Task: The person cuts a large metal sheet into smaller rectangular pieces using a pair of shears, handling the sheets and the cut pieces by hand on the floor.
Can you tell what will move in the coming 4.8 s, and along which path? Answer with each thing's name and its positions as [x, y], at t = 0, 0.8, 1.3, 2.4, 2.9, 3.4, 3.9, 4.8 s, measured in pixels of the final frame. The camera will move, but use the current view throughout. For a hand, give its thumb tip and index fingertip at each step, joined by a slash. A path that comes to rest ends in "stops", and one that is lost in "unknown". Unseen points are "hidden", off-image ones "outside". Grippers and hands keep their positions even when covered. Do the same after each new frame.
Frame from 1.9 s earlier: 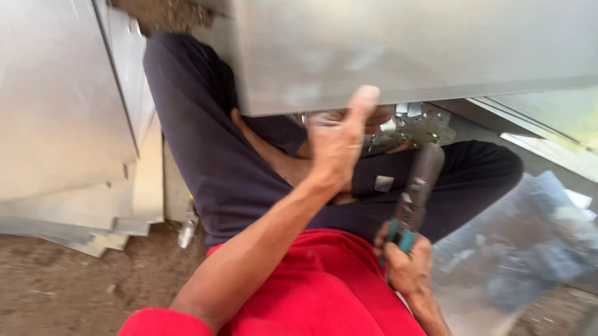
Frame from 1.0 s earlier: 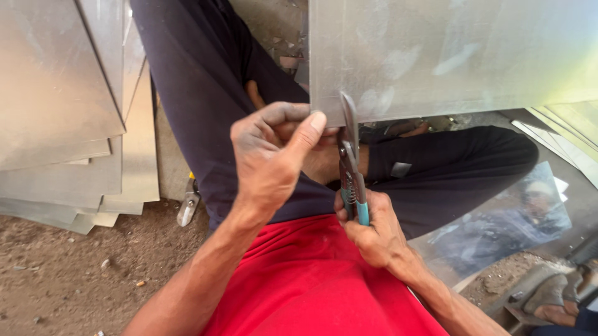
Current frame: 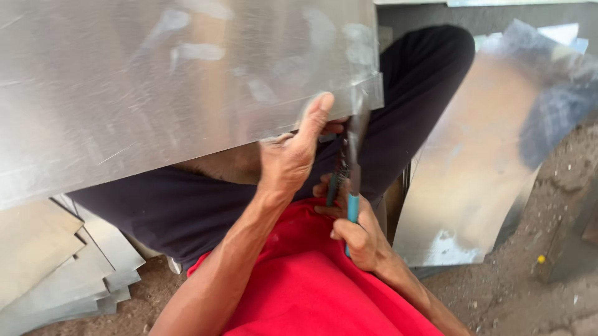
teal-handled metal shears: [349, 168] [351, 156] [362, 175] [306, 169] [317, 176] [383, 168] [379, 158] [364, 169]
large metal sheet: [187, 79] [128, 83] [149, 68] [316, 23] [315, 37] [238, 68] [231, 83] [234, 9]
left hand: [325, 102]/[326, 92] [297, 82]/[299, 86] outside [192, 161]/[196, 155] [162, 108]/[201, 136] [390, 97]/[386, 87] [379, 107]/[377, 96] [176, 101]/[195, 112]
right hand: [341, 226]/[325, 180] [366, 194]/[369, 185] [365, 221]/[364, 216] [306, 232]/[290, 221] [332, 234]/[317, 219] [376, 218]/[364, 175] [374, 201]/[366, 186] [396, 82]/[390, 83]

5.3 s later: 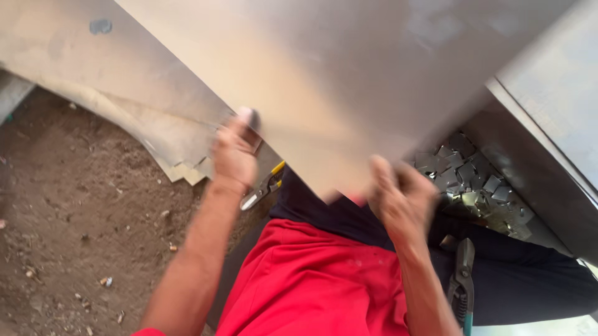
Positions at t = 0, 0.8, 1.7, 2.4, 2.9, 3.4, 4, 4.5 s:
teal-handled metal shears: [462, 285] [462, 285] [479, 332] [488, 310] [449, 268] [519, 294] [521, 311] [465, 262]
large metal sheet: [346, 70] [264, 89] stops
large metal sheet: [561, 84] [561, 84] [561, 84] [561, 84] [561, 84] outside outside outside
left hand: [239, 112]/[243, 108] [493, 155]/[505, 143] [408, 234]/[412, 232] [542, 273]/[535, 266] [584, 147]/[550, 163] [542, 3]/outside [468, 164]/[464, 157] [488, 192]/[489, 189]
right hand: [376, 171]/[372, 180] outside outside outside/[458, 324] [432, 321]/[436, 303] [476, 327]/[506, 311] [459, 315]/[462, 299] [453, 323]/[439, 264]

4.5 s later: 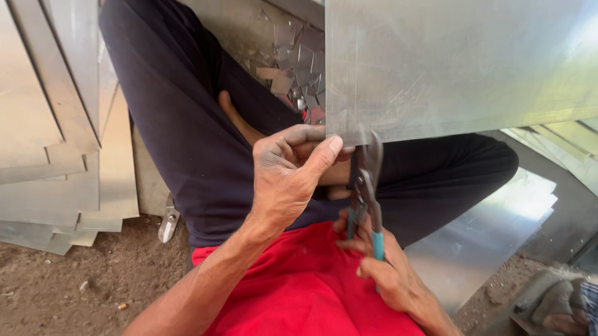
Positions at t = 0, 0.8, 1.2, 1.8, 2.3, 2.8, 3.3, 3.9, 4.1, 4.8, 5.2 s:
teal-handled metal shears: [366, 198] [364, 187] [370, 208] [431, 211] [430, 207] [431, 203] [375, 217] [359, 197] [361, 192] [435, 244] [441, 223]
large metal sheet: [458, 65] [443, 63] [490, 81] [441, 84] [445, 74] [359, 49] [475, 107] [436, 93] [432, 95] [414, 88] [467, 105]
left hand: [336, 141]/[339, 135] [332, 133]/[337, 127] [338, 71]/[323, 122] [460, 152]/[459, 150] [450, 150]/[445, 146] [395, 154]/[386, 131] [334, 139]/[342, 139] [336, 145]/[337, 140] [337, 146]/[339, 142] [449, 167]/[444, 167] [474, 174]/[471, 169]
right hand: [367, 269]/[343, 215] [368, 246]/[358, 230] [386, 261]/[376, 245] [410, 261]/[403, 209] [421, 246]/[425, 230] [419, 248]/[418, 233] [376, 277]/[356, 243] [358, 261]/[341, 219] [362, 251]/[349, 230] [403, 292]/[393, 254] [416, 266]/[410, 222]

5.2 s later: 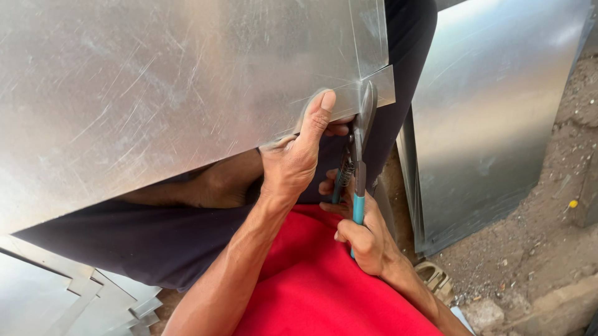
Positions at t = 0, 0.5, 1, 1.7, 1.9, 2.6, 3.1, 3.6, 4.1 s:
teal-handled metal shears: [356, 161] [386, 145] [362, 162] [289, 201] [246, 205] [241, 195] [225, 203] [269, 198] [356, 171]
large metal sheet: [187, 84] [161, 75] [120, 84] [148, 84] [131, 106] [111, 111] [131, 112] [145, 114] [184, 90]
left hand: [327, 104]/[333, 93] [305, 98]/[306, 97] [131, 149]/[154, 129] [126, 196]/[132, 180] [118, 213]/[124, 199] [85, 186]/[108, 189] [13, 167]/[86, 202] [91, 170]/[132, 179] [319, 110]/[325, 102]
right hand: [344, 226]/[329, 178] [406, 185]/[406, 175] [372, 201]/[367, 187] [317, 260]/[288, 221] [274, 272]/[244, 231] [271, 249]/[262, 242] [274, 248]/[261, 239] [323, 241]/[303, 230] [351, 238]/[331, 192]

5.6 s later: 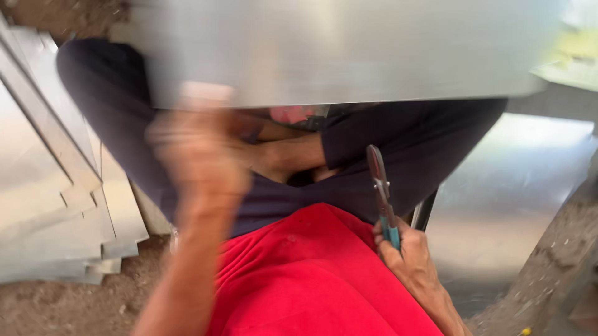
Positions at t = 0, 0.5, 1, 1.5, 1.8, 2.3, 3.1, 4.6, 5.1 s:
teal-handled metal shears: [384, 201] [325, 173] [338, 175] [370, 217] [406, 201] [409, 181] [387, 198] [363, 193] [363, 193]
large metal sheet: [350, 51] [291, 42] [271, 29] [339, 50] [449, 41] [469, 51] [335, 22] outside outside
left hand: [205, 100]/[209, 117] [279, 120]/[281, 114] [281, 111]/[282, 119] [318, 111]/[320, 138] [444, 129]/[439, 125] [443, 133]/[439, 124] [417, 140]/[416, 127] [189, 215]/[174, 187] [345, 331]/[361, 246]
right hand: [382, 243]/[372, 228] [326, 244]/[305, 200] [336, 223]/[331, 218] [379, 266]/[354, 239] [397, 249]/[387, 205] [398, 221]/[390, 203] [390, 233]/[403, 220] [206, 221]/[183, 161] [348, 278]/[317, 196]

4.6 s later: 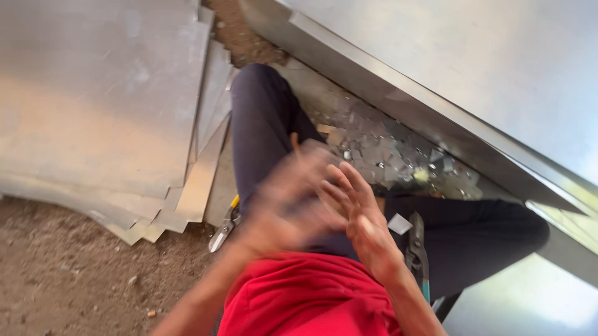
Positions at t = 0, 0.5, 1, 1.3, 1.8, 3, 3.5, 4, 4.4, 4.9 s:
teal-handled metal shears: [418, 257] [418, 257] [418, 257] [418, 257] [432, 275] [387, 241] [390, 231] [397, 220] [402, 237] [415, 306]
left hand: [315, 210]/[318, 183] outside/[488, 305] [471, 316]/[469, 261] [457, 276]/[472, 319] [430, 232]/[444, 203] [403, 190]/[411, 240] [415, 185]/[418, 236] [419, 182]/[439, 221] [420, 197]/[434, 231] [426, 282]/[418, 305]
right hand: [359, 222]/[345, 170] [464, 325]/[446, 249] outside/[442, 284] outside/[419, 282] [429, 307]/[456, 294] [512, 259]/[561, 285] [570, 228]/[553, 220] [416, 276]/[425, 264] [399, 318]/[406, 316] outside/[457, 335]

